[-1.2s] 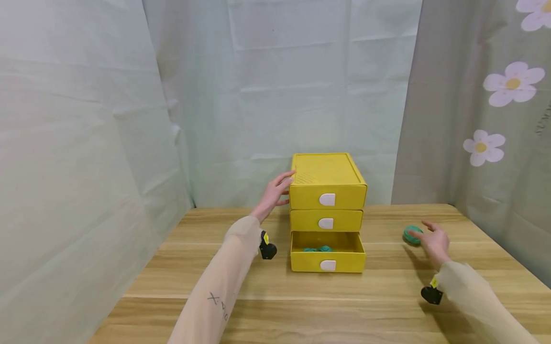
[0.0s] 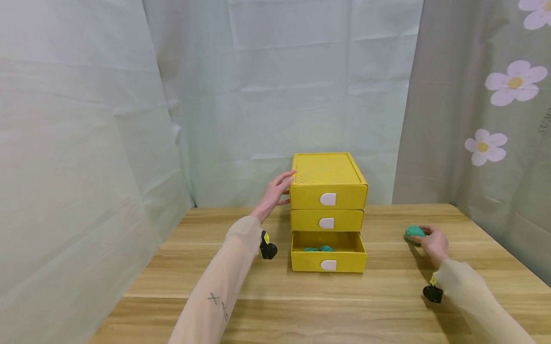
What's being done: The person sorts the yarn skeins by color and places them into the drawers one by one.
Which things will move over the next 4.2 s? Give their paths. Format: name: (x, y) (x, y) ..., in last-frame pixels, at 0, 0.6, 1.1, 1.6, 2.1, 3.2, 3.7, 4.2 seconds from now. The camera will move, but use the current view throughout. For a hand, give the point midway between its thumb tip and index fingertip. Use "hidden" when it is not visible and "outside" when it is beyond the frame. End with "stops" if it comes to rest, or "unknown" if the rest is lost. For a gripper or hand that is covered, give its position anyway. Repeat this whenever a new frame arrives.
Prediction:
teal yarn ball: (415, 235) (405, 233) (394, 235) (384, 235) (367, 235) (345, 236) hidden hidden
right hand: (408, 233) (397, 231) (389, 234) (377, 233) (360, 235) (346, 232) (342, 237) (335, 250)

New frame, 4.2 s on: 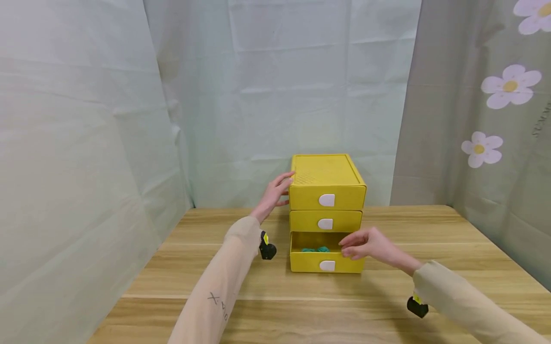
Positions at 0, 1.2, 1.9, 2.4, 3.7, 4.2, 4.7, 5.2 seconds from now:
yellow drawer with white handle: (327, 256) (326, 256) (326, 256) (325, 252) (324, 244) stops
right hand: (334, 251) (325, 265) (324, 265) (323, 260) (321, 247) stops

